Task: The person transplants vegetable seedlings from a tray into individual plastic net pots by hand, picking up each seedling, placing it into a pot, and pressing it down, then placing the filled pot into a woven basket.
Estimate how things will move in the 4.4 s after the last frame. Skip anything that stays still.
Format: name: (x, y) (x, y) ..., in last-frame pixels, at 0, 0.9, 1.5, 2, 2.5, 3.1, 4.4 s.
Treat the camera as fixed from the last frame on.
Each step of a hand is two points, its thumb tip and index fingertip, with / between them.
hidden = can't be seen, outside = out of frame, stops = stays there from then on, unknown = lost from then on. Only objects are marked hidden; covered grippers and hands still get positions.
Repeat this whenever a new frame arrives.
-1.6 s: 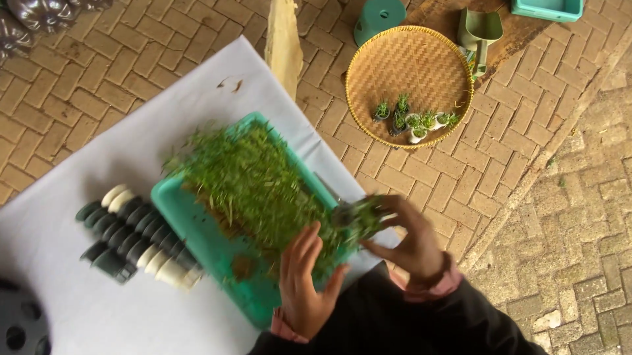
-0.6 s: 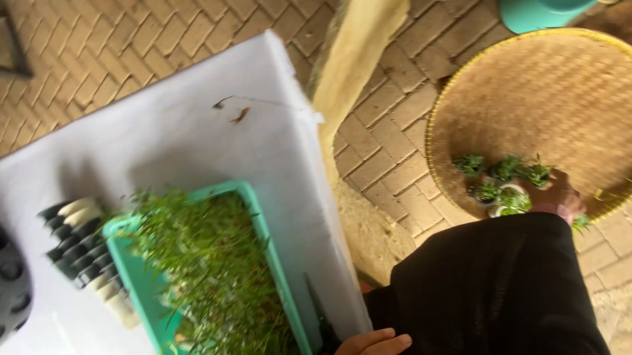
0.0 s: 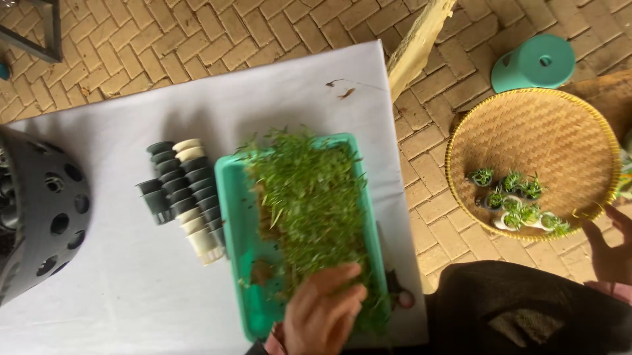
seedling plug: hidden hidden hidden hidden (291, 211) (289, 215) (245, 239)
left hand: (358, 302)/(358, 289) (297, 218)/(288, 199) (297, 206)/(288, 195) (306, 211)/(286, 197) (298, 212)/(285, 200) (294, 218)/(281, 202) (251, 248)/(246, 223)
right hand: (583, 225)/(606, 213) outside/(350, 333) (285, 278)/(276, 260) (309, 243)/(299, 229) (311, 235)/(300, 220) (308, 242)/(296, 221) (283, 256)/(272, 230)

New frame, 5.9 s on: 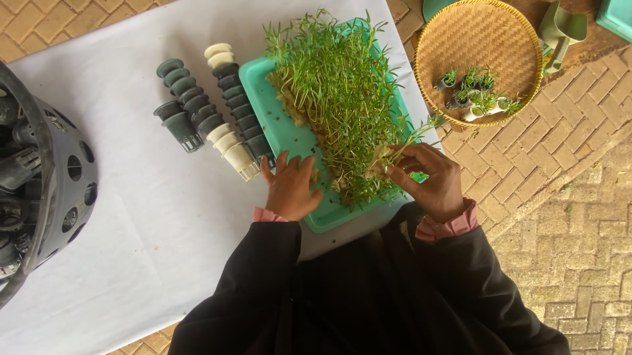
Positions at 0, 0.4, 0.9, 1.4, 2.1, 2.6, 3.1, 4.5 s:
seedling plug: (383, 160) (386, 163) (368, 151) (327, 142) (340, 133) (328, 149) (313, 159) (309, 157)
seedling plug: hidden hidden (294, 118) (297, 118) (304, 124) (284, 151) (294, 159) (298, 158)
left hand: (313, 189)/(310, 157) (296, 120)/(279, 115) (297, 120)/(290, 114) (298, 124)/(290, 104) (301, 130)/(288, 112) (273, 158)/(275, 138) (283, 164)/(281, 143) (291, 166)/(289, 144)
right hand: (387, 169)/(391, 149) (393, 172)/(397, 150) (374, 159)/(376, 137) (333, 151)/(335, 131) (348, 138)/(350, 122) (334, 158)/(336, 139) (320, 167)/(313, 143) (315, 160)/(316, 150)

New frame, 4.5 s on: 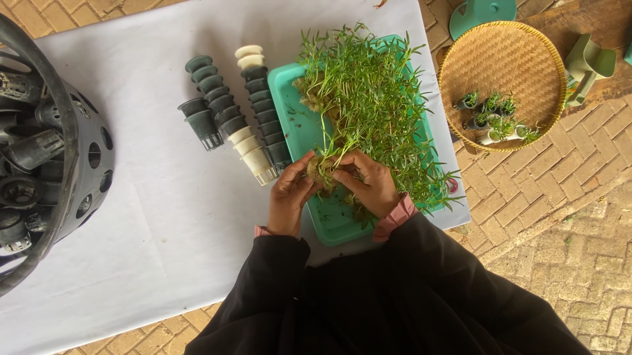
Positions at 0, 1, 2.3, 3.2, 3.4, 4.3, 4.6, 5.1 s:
seedling plug: (330, 171) (335, 173) (338, 179) (342, 171) (343, 173) (325, 181) (321, 181) (309, 175)
black net pot: (193, 106) (193, 106) (204, 114) (193, 172) (274, 183) (310, 187) (310, 188) (305, 183)
left hand: (310, 178)/(311, 155) (329, 187)/(324, 165) (214, 106)/(193, 117) (210, 157)/(161, 149) (300, 192)/(259, 161) (320, 198)/(308, 173) (320, 199)/(310, 174) (311, 192)/(294, 167)
right hand: (335, 174)/(338, 165) (339, 180)/(336, 165) (345, 188)/(357, 178) (341, 183)/(348, 167) (342, 186)/(343, 164) (340, 194)/(338, 171) (333, 188)/(330, 176) (323, 196)/(321, 186)

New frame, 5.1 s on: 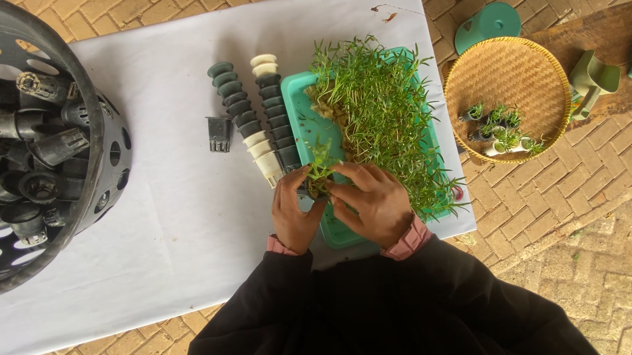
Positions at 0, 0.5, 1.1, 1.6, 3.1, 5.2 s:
seedling plug: (319, 177) (314, 175) (323, 181) (321, 181) (341, 187) (509, 140)
black net pot: (315, 185) (312, 183) (315, 185) (316, 187) (327, 192) (509, 141)
left hand: (321, 195)/(305, 170) (323, 188)/(300, 168) (317, 192)/(303, 173) (327, 194)/(305, 171) (331, 199)/(320, 174) unknown
right hand: (333, 198)/(332, 188) (334, 203)/(331, 190) (333, 205)/(310, 193) (346, 198)/(340, 185) (336, 208)/(324, 194) (488, 152)/(509, 150)

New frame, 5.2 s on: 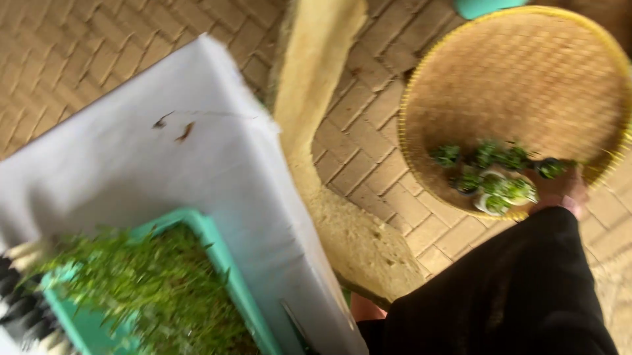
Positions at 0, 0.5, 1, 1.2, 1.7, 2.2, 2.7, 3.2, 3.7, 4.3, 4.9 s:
seedling plug: (550, 168) (537, 190) stops
black net pot: (549, 170) (533, 190) stops
right hand: (521, 172)/(560, 165) (542, 175)/(569, 165) outside outside outside outside outside (159, 323)/(130, 302) (169, 302)/(151, 281) (174, 301)/(156, 279) (179, 284)/(150, 261)

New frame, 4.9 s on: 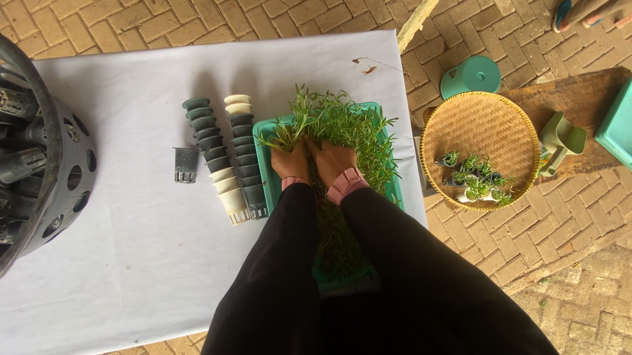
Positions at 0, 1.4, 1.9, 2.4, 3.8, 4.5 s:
clump of seedlings: (286, 137) (297, 134) (296, 134) (293, 136) (286, 201) (260, 215)
left hand: (300, 137)/(288, 134) (305, 139)/(296, 131) (301, 137)/(296, 133) (299, 138)/(295, 133) (291, 199)/(288, 170) (277, 204)/(280, 188)
right hand: (321, 154)/(306, 135) (315, 155)/(314, 134) (315, 155)/(313, 136) (307, 154)/(313, 151) (312, 193)/(313, 164) (326, 187)/(330, 174)

